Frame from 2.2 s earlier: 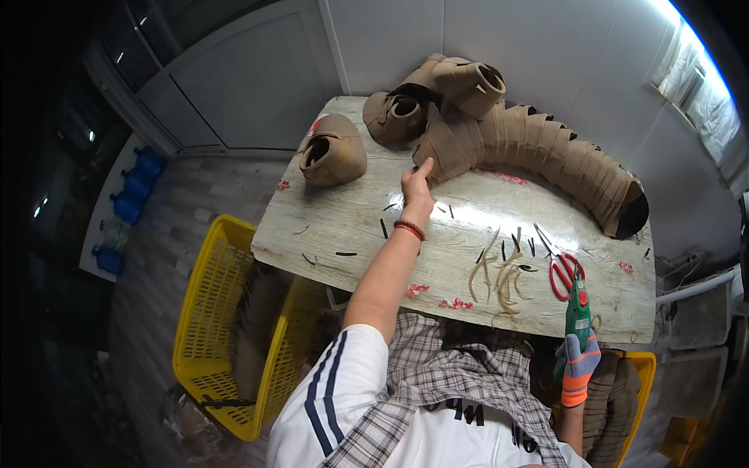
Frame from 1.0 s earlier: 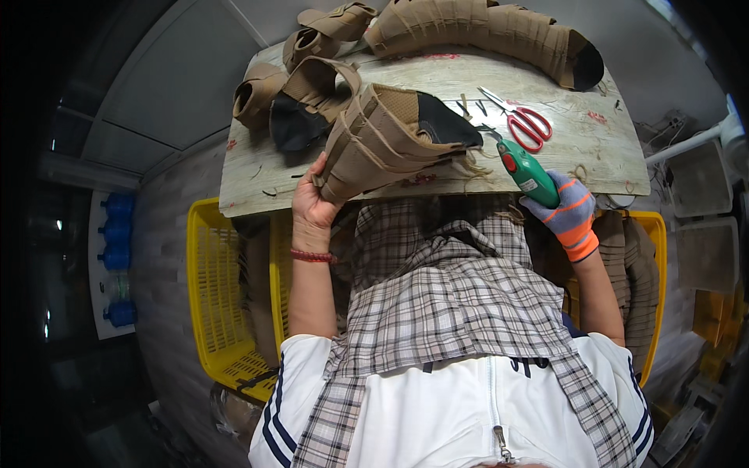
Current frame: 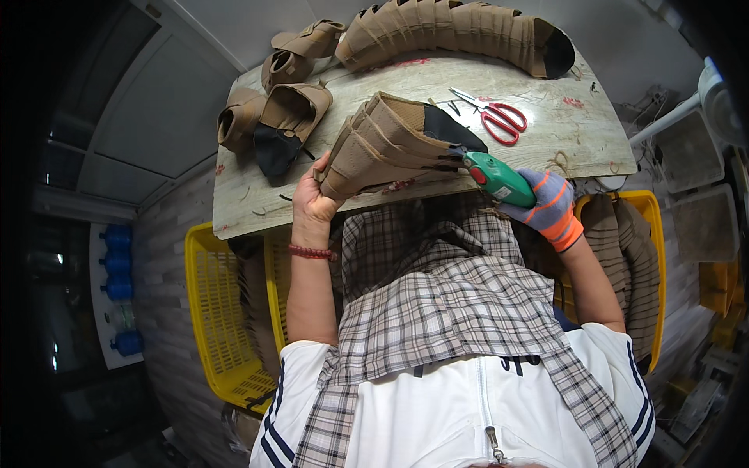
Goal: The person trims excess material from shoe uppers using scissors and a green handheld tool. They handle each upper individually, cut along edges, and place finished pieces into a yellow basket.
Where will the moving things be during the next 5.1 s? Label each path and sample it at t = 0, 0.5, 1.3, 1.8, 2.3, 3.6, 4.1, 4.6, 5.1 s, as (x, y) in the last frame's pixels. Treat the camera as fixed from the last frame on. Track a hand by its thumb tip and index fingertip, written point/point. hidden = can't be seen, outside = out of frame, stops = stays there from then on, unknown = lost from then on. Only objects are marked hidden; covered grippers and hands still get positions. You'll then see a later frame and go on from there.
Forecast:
green electric cutter: (500, 179) (488, 166) (474, 124) (479, 119) (467, 117) (465, 112) (492, 97) (487, 116) (510, 144)
bunch of brown shoe uppers: (389, 143) (388, 123) (371, 87) (375, 93) (368, 105) (375, 115) (288, 49) (315, 74) (368, 96)
left hand: (321, 155)/(336, 146) (326, 141)/(343, 127) (377, 164)/(375, 154) (375, 177)/(374, 171) (362, 196)/(368, 189) (367, 207)/(372, 190) (301, 92)/(288, 104) (254, 94)/(266, 78) (305, 105)/(322, 93)
right hand: (501, 205)/(517, 175) (490, 200)/(508, 162) (469, 146)/(477, 145) (480, 124)/(479, 138) (469, 119)/(473, 142) (476, 105)/(468, 130) (504, 99)/(500, 122) (486, 148)/(507, 123) (508, 173)/(529, 144)

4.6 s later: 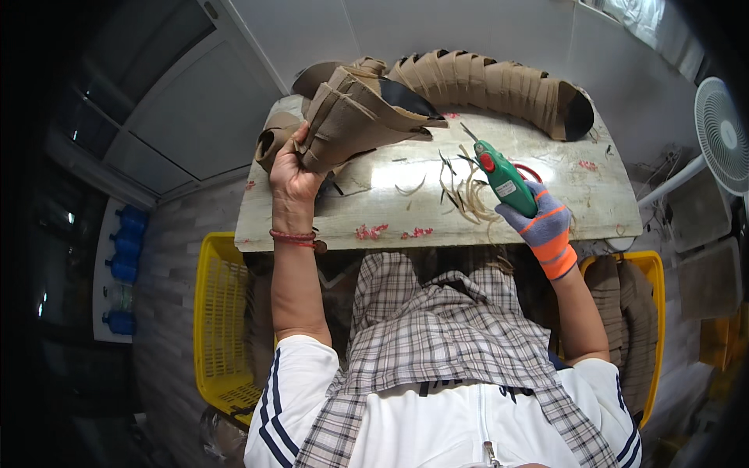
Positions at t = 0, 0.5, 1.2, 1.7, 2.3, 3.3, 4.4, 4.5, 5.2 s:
green electric cutter: (504, 178) (522, 204) (512, 212) (498, 207) (501, 179) (519, 159) (525, 205) (526, 205) (521, 213)
bunch of brown shoe uppers: (357, 117) (402, 146) (421, 155) (420, 140) (421, 128) (443, 135) (406, 140) (408, 141) (427, 151)
left hand: (300, 125)/(313, 112) (344, 144)/(361, 136) (365, 148)/(380, 141) (367, 150)/(384, 135) (405, 170)/(402, 150) (419, 209)/(424, 199) (355, 125)/(373, 118) (356, 130)/(375, 123) (380, 140)/(400, 134)
right hand: (500, 207)/(522, 185) (517, 231)/(539, 206) (510, 238)/(530, 210) (491, 239)/(511, 209) (494, 207)/(506, 198) (528, 167)/(515, 183) (520, 229)/(542, 207) (522, 232)/(543, 211) (516, 240)/(535, 215)

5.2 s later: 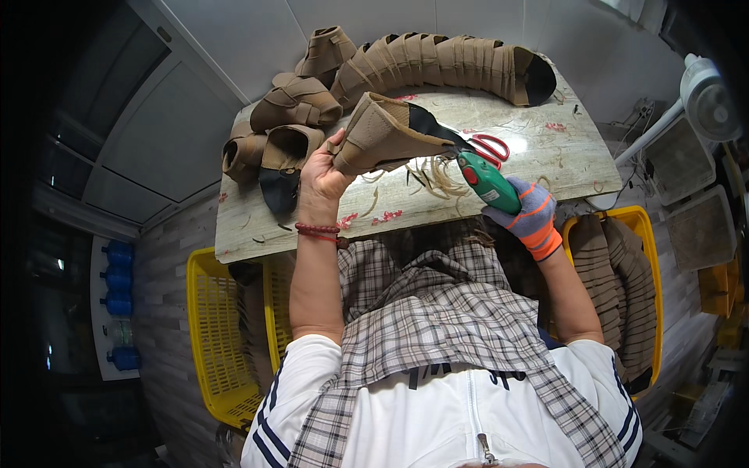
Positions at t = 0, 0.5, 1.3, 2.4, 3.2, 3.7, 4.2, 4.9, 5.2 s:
green electric cutter: (488, 183) (476, 177) (463, 166) (480, 128) (531, 156) (548, 177) (526, 176) (485, 196) (484, 199)
bunch of brown shoe uppers: (384, 135) (393, 126) (379, 112) (404, 107) (279, 93) stops
bunch of brown shoe uppers: hidden hidden hidden hidden (356, 82) (369, 86) (377, 121) (349, 163) (363, 163)
bunch of brown shoe uppers: hidden hidden hidden hidden hidden hidden (385, 59) (392, 78) (392, 78)
left hand: (336, 132)/(356, 122) (344, 122)/(361, 111) (348, 126)/(354, 104) (393, 177)/(396, 163) (347, 95)/(339, 92) (363, 94)/(359, 101) (385, 148)/(382, 147) (290, 166)/(307, 156) (309, 162)/(320, 155)
right hand: (487, 210)/(503, 183) (471, 207)/(494, 174) (458, 198)/(477, 166) (486, 136)/(480, 153) (537, 166)/(533, 181) (552, 188)/(550, 203) (525, 191)/(528, 199) (487, 222)/(504, 194) (484, 226)/(502, 197)

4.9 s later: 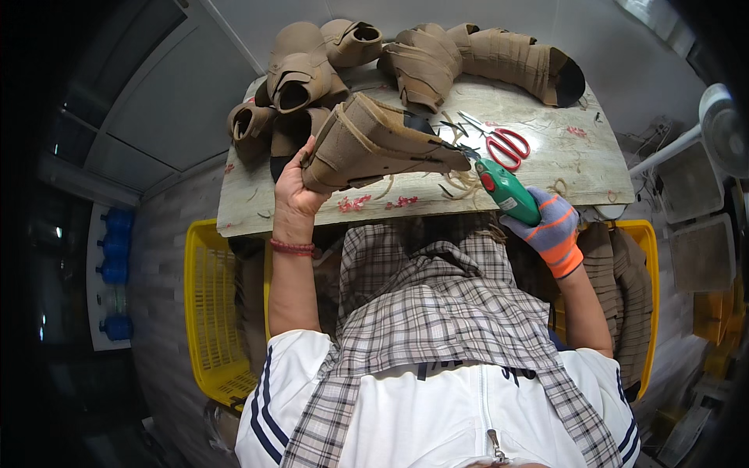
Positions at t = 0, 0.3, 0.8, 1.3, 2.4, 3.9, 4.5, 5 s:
green electric cutter: (507, 192) (506, 195) (498, 187) (485, 172) (507, 136) (523, 178) (509, 176) (498, 163)
bunch of brown shoe uppers: (369, 143) (383, 144) (402, 140) (392, 118) (423, 120) (410, 113) (418, 114) (411, 91)
left hand: (306, 140)/(324, 131) (326, 137)/(339, 131) (343, 134)/(361, 127) (356, 144)/(365, 120) (392, 198)/(402, 190) (360, 100)/(379, 95) (374, 98)/(392, 93) (376, 99)/(392, 78)
right hand: (505, 219)/(526, 193) (503, 223)/(524, 195) (498, 218)/(516, 185) (482, 204)/(497, 180) (513, 146)/(506, 162) (519, 203)/(542, 182) (505, 204)/(530, 176) (489, 197)/(512, 168)

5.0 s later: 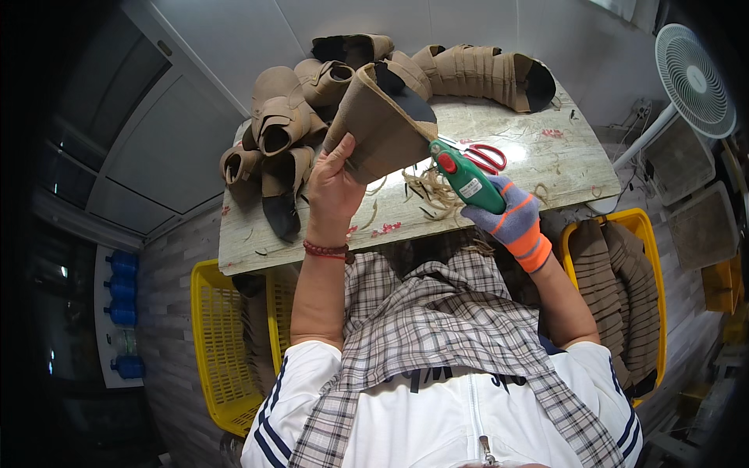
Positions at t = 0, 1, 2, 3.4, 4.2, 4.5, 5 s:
green electric cutter: (467, 179) (477, 149) (528, 170) (494, 208) (478, 201) (478, 185) (490, 165)
bunch of brown shoe uppers: (379, 123) (400, 118) (337, 93) stops
bunch of brown shoe uppers: (407, 74) hidden (395, 95) (388, 167) (395, 147) (403, 151) (409, 121)
left hand: (343, 136)/(356, 114) (395, 198)/(395, 188) (406, 124)/(401, 130) (332, 167)/(340, 161) (353, 165)/(368, 148) (384, 178)/(390, 164) (405, 198)/(404, 195)
right hand: (462, 214)/(482, 182) (478, 165)/(478, 176) (532, 182)/(526, 196) (497, 232)/(515, 203) (474, 231)/(489, 209) (473, 211)/(484, 197) (490, 178)/(491, 191)

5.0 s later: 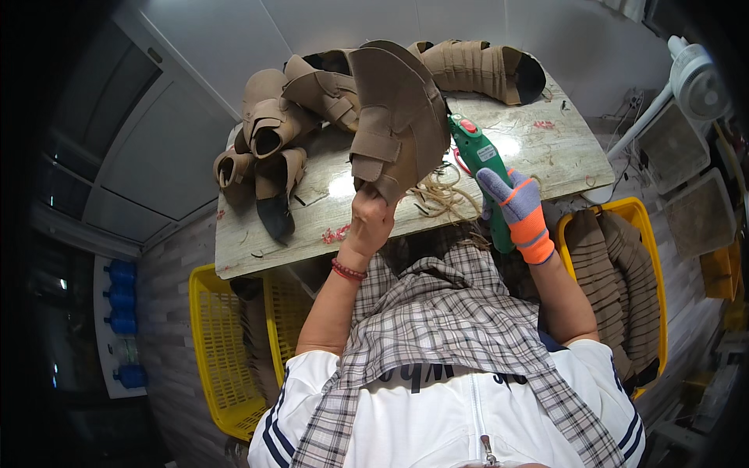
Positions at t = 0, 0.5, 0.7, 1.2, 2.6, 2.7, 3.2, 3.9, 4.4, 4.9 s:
green electric cutter: (481, 158) (497, 133) (510, 137) (507, 156) (481, 180) (476, 178) (469, 157) (482, 135) (521, 142) (533, 168)
bunch of brown shoe uppers: (398, 117) (399, 114) (348, 43) (350, 86) (394, 125) (390, 120) (390, 101) (401, 107) (322, 31) (339, 42)
left hand: (398, 194)/(396, 191) (379, 182)/(375, 162) (348, 87)/(340, 75) (293, 85)/(306, 76) (345, 125)/(359, 113) (345, 125)/(361, 108) (381, 144)/(383, 121) (395, 178)/(398, 164) (325, 55)/(313, 45) (397, 94)/(396, 101)
right hand: (482, 170)/(484, 183) (502, 145)/(498, 163) (513, 149)/(509, 165) (499, 180)/(519, 166) (477, 209)/(498, 177) (475, 208)/(494, 176) (462, 186)/(475, 166) (482, 152)/(481, 166) (529, 157)/(517, 168) (537, 181)/(530, 194)

